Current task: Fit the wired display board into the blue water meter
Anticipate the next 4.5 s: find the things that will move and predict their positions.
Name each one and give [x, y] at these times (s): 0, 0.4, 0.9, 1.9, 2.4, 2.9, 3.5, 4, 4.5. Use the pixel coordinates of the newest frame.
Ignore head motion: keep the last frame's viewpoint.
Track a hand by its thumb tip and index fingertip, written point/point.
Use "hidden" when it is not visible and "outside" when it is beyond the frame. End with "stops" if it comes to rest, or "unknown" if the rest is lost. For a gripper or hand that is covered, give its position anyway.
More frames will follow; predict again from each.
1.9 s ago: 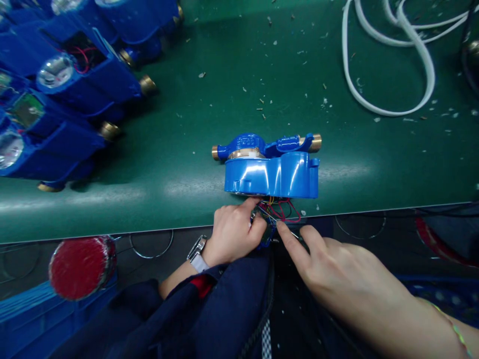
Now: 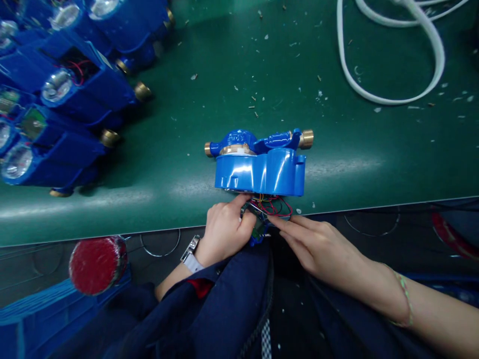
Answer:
wired display board: [258, 225] [256, 227] [250, 231] [252, 234] [248, 236] [248, 231] [260, 238] [265, 241] [264, 235]
dark green-handled screwdriver: [274, 219] [277, 212] [276, 211] [279, 223] [289, 205] [304, 188] [306, 214] [304, 223] [296, 218]
left hand: [246, 210]/[252, 198] [245, 211]/[252, 198] [242, 217]/[257, 204] [247, 220]/[258, 205] [246, 221]/[264, 209] [247, 216]/[273, 204] [254, 222]/[270, 201] [260, 231]/[270, 205] [264, 225]/[270, 203]
right hand: [287, 232]/[267, 216] [295, 217]/[273, 210] [297, 214]/[272, 211] [315, 241]/[284, 226] [328, 208]/[293, 210] [366, 187]/[313, 192] [376, 235]/[314, 224] [383, 255]/[312, 244] [357, 243]/[306, 236]

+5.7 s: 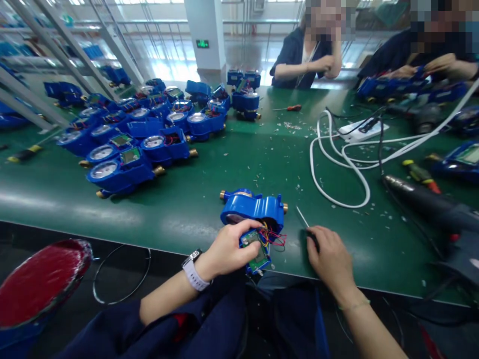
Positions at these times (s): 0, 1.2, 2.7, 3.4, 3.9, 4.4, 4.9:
wired display board: [255, 251] [263, 242] [263, 252] [264, 251] stops
left hand: [256, 245]/[262, 230] [264, 242]/[270, 225] [262, 253]/[259, 228] [259, 265]/[254, 238] [268, 277]/[261, 233] [272, 281]/[261, 233] [263, 262]/[258, 234]
right hand: [311, 239]/[307, 232] [276, 250]/[263, 235] [262, 282]/[273, 236] [259, 267]/[275, 236] [261, 264]/[273, 236] [261, 265]/[276, 236] [263, 265]/[278, 237]

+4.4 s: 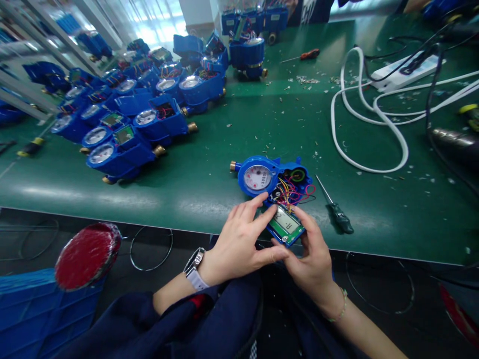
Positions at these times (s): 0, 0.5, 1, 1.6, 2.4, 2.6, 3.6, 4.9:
wired display board: [285, 225] [285, 224] [266, 226] [261, 223] [261, 220] [261, 221] [262, 215] [270, 210]
dark green-handled screwdriver: [335, 207] [335, 207] [335, 207] [332, 220] [282, 222] [283, 222] [276, 223] hidden
left hand: [291, 256]/[276, 207] [280, 237]/[273, 208] [267, 226]/[267, 212] [265, 233]/[259, 203] [270, 235]/[261, 203] [272, 236]/[261, 203] [280, 229]/[258, 196] [278, 233]/[260, 205]
right hand: [277, 239]/[294, 209] [280, 239]/[297, 210] [322, 216]/[327, 196] [338, 235]/[323, 211] [298, 234]/[277, 225] [297, 232]/[279, 227] [283, 242]/[271, 224] unknown

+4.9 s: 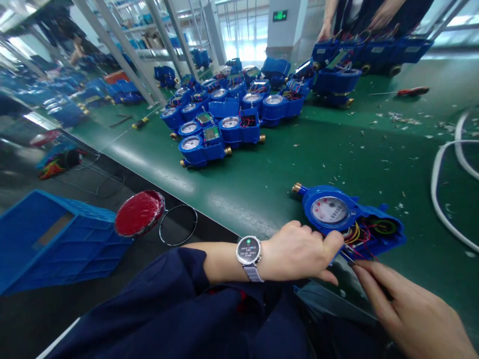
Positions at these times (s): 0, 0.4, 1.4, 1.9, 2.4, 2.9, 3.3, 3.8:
wired display board: [341, 253] [341, 253] [345, 253] [343, 251] [326, 251] [324, 259] [322, 259] [318, 258]
dark green-handled screwdriver: hidden [347, 260] [395, 282] [380, 298] [365, 315] [362, 256] [351, 251] [349, 248]
left hand: [347, 284]/[328, 242] [351, 287]/[331, 245] [346, 286]/[331, 246] [330, 283]/[333, 246] [344, 287]/[334, 238] [328, 258]/[325, 234] [330, 265]/[321, 234] [336, 274]/[323, 236]

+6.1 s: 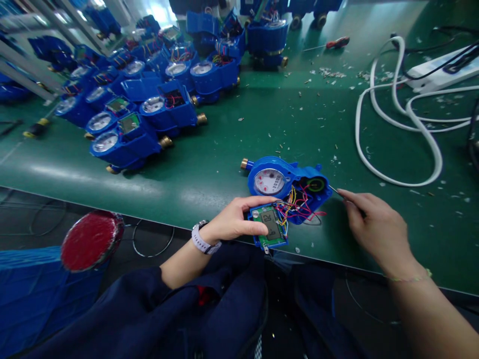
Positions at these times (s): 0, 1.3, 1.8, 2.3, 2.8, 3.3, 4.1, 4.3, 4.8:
blue water meter: [287, 184] [287, 144] [300, 158] [292, 169] [288, 166] [283, 163] [286, 176] stops
wired display board: [268, 225] [312, 153] [344, 133] [310, 134] [309, 156] [303, 165] [322, 155] stops
dark green-handled screwdriver: [344, 195] [363, 208] stops
left hand: [273, 233]/[279, 203] [295, 134]/[294, 134] [303, 131]/[302, 127] [278, 140]/[287, 140] [272, 146]/[284, 143] [264, 142]/[266, 125] [278, 153]/[287, 142] stops
right hand: [347, 202]/[337, 192] [333, 167]/[344, 136] [342, 148]/[361, 114] [315, 149]/[332, 115] [320, 173]/[325, 148] [296, 195]/[343, 155] [325, 185]/[335, 157] [337, 159]/[318, 152] [363, 145]/[353, 151]

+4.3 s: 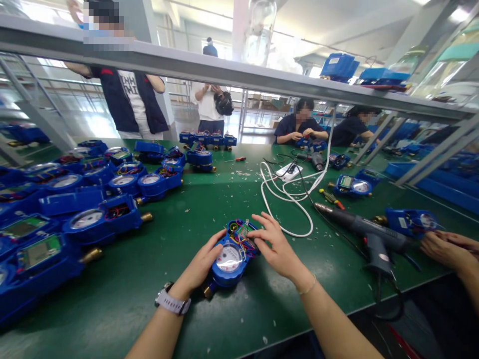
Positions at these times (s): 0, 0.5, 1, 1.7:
blue water meter: [232, 255] [232, 254] [236, 259] [249, 264]
wired display board: [248, 236] [249, 237] [249, 236] [259, 240]
left hand: [222, 244]/[227, 230] [221, 243]/[227, 230] [227, 250]/[223, 228] [240, 260]/[230, 232]
right hand: [257, 239]/[246, 237] [263, 231]/[261, 235] [262, 266]/[252, 253] [265, 256]/[253, 253]

